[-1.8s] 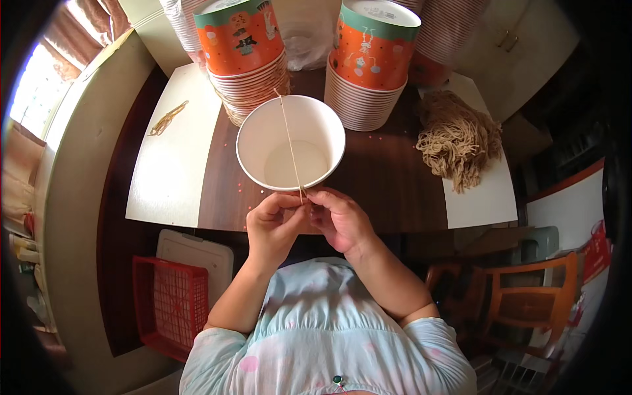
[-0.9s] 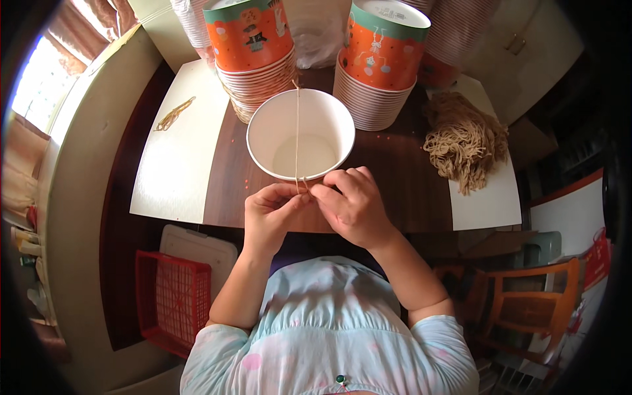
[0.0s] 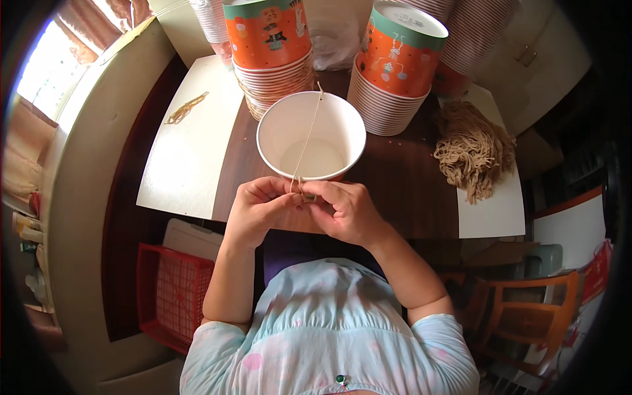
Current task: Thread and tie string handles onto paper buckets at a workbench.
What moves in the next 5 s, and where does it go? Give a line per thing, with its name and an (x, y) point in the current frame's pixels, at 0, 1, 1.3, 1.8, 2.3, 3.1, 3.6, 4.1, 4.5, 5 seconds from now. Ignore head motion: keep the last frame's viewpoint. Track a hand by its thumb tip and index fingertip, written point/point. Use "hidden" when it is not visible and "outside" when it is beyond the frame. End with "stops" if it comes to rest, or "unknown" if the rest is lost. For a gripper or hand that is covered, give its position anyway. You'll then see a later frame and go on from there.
orange and green paper bucket: (311, 138) (316, 138) (314, 141) (314, 142) (308, 146) (311, 157) (326, 145) (262, 87) outside (264, 27)
tan twine string: (308, 140) (311, 143) (312, 143) (309, 144) (304, 147) (285, 186) (280, 175) hidden hidden hidden
left hand: (294, 196)/(297, 190) (308, 201)/(310, 187) (309, 192)/(312, 193) (303, 191)/(305, 193) (304, 194)/(305, 192) (263, 163)/(270, 176) (261, 160)/(265, 169) (174, 152)/(184, 92) (249, 20)/outside (258, 57)/(213, 39)
right hand: (310, 206)/(304, 188) (325, 206)/(328, 204) (333, 207)/(331, 201) (335, 200)/(333, 195) (337, 204)/(337, 194) (318, 207)/(316, 200) (342, 182)/(347, 152) (340, 106)/(337, 45) (282, 1)/outside (353, 45)/(360, 25)

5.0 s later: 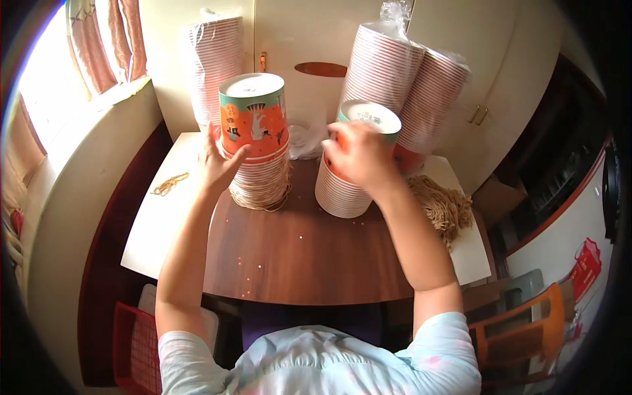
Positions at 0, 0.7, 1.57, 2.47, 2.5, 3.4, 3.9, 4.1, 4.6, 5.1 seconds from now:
orange and green paper bucket: (365, 140) (390, 67) (333, 249) (338, 256) (338, 256) (338, 256) (338, 256) (338, 256) (336, 258) (347, 256)
tan twine string: hidden hidden hidden hidden hidden (351, 207) (335, 235) (329, 228) (323, 227) (334, 236)
left hand: (248, 148)/(210, 123) (366, 180)/(332, 141) (297, 232)/(305, 220) (313, 240)/(313, 224) (314, 243)/(315, 226) (343, 222)/(341, 220) (311, 228)/(317, 216) (303, 215)/(310, 212) (305, 219)/(311, 220) (313, 235)/(310, 227)
right hand: (327, 145)/(333, 126) (426, 61)/(437, 57) (395, 236)/(394, 236) (408, 221)/(401, 221) (408, 224)/(402, 224) (365, 209)/(363, 199) (341, 238)/(342, 234) (330, 231)/(330, 230) (328, 227)/(332, 229) (339, 236)/(342, 234)

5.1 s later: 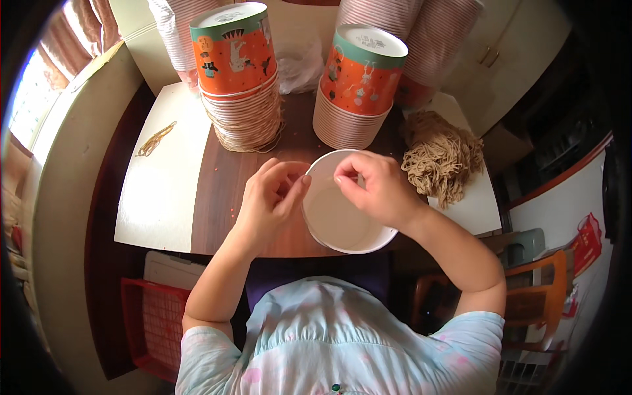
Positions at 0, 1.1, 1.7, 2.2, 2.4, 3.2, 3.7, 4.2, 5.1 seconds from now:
orange and green paper bucket: (352, 201) (352, 202) (352, 202) (352, 202) (352, 202) (361, 196) (327, 177) (319, 177) (309, 178)
tan twine string: (334, 178) (348, 201) (324, 170) (322, 170) (320, 172) (336, 204) (308, 224) (314, 229) (307, 247)
left hand: (309, 178)/(305, 169) (327, 221)/(325, 205) (300, 169)/(306, 164) (306, 173)/(311, 166) (307, 175)/(312, 169) (303, 193)/(306, 195) (299, 233)/(305, 229) (298, 241)/(310, 228) (298, 246)/(292, 224)
right hand: (340, 178)/(343, 175) (341, 209)/(339, 207) (329, 175)/(332, 178) (325, 173)/(326, 174) (325, 173)/(326, 176) (336, 252)/(345, 191) (342, 224)/(346, 209) (322, 254)/(316, 244) (310, 238)/(308, 231)

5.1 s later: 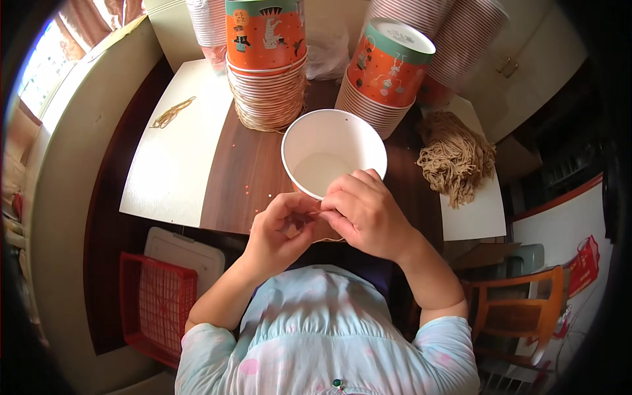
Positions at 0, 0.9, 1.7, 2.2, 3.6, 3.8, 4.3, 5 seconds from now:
orange and green paper bucket: (334, 157) (324, 151) (318, 150) (317, 150) (313, 151) (314, 151) (313, 150) (309, 151)
tan twine string: (324, 227) (304, 212) (309, 206) (314, 213) (317, 213) (317, 213) (309, 224) (333, 237)
left hand: (313, 226)/(311, 203) (300, 210)/(291, 197) (307, 218)/(306, 211) (307, 216)/(302, 215) (308, 214)/(310, 214) (305, 215)/(308, 217) (303, 230)/(304, 232) (331, 279)/(327, 280)
right hand: (328, 217)/(328, 210) (310, 215)/(302, 208) (317, 203)/(309, 200) (327, 200)/(314, 198) (331, 202)/(325, 207) (336, 197)/(329, 203) (336, 220)/(343, 203) (330, 197)/(330, 193)

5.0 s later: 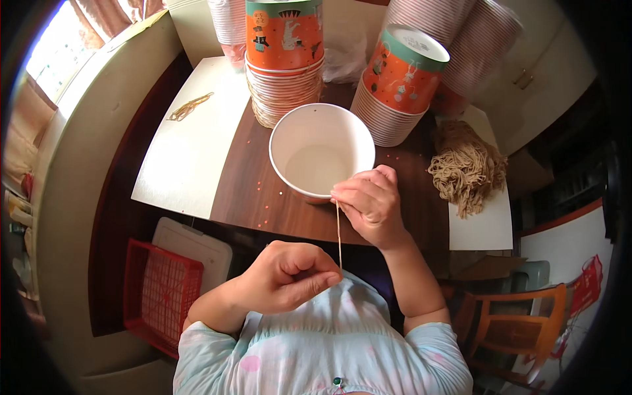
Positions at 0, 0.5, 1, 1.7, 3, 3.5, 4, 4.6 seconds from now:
orange and green paper bucket: (322, 152) (362, 169) (365, 167) (365, 167) (365, 182) (368, 186) (390, 187) (395, 191)
tan twine string: (339, 237) (325, 188) (377, 149) (344, 158) (373, 195) (372, 195) (361, 187) (357, 188)
left hand: (333, 276)/(329, 278) (272, 181)/(275, 184) (322, 160)/(315, 173) (333, 153)/(331, 156) (324, 162)/(326, 151) (327, 166)/(328, 151) (339, 184)/(344, 181) (328, 187)/(331, 190)
right hand: (340, 198)/(340, 194) (404, 212)/(396, 167) (406, 143)/(399, 152) (345, 156)/(344, 158) (346, 156)/(347, 159) (343, 155)/(344, 159) (353, 180)/(353, 182) (363, 191)/(358, 179)

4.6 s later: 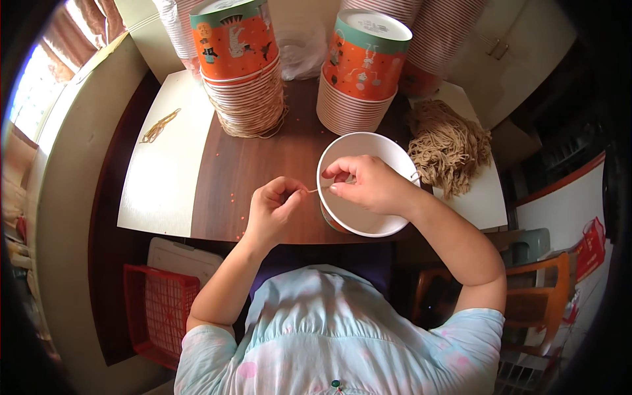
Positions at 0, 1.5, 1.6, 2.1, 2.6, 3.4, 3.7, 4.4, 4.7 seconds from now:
orange and green paper bucket: (367, 185) (365, 164) (367, 165) (362, 172) (361, 184) (373, 187) (370, 187) (338, 163) (315, 158)
tan twine string: (326, 188) (389, 165) (391, 166) (357, 208) (345, 211) (351, 193) (370, 189) (333, 171) (309, 164)
left hand: (298, 190)/(302, 192) (323, 209)/(318, 189) (328, 204)/(324, 191) (311, 214)/(315, 221) (329, 203)/(343, 195) (333, 211)/(342, 219) (326, 224)/(324, 215) (322, 220)/(319, 216) (307, 214)/(305, 210)
right hand: (333, 189)/(328, 177) (362, 209)/(355, 199) (362, 209)/(355, 199) (367, 209)/(363, 184) (366, 213)/(358, 208) (350, 223)/(352, 215) (354, 221)/(361, 218) (342, 222)/(342, 214) (324, 212)/(311, 209)

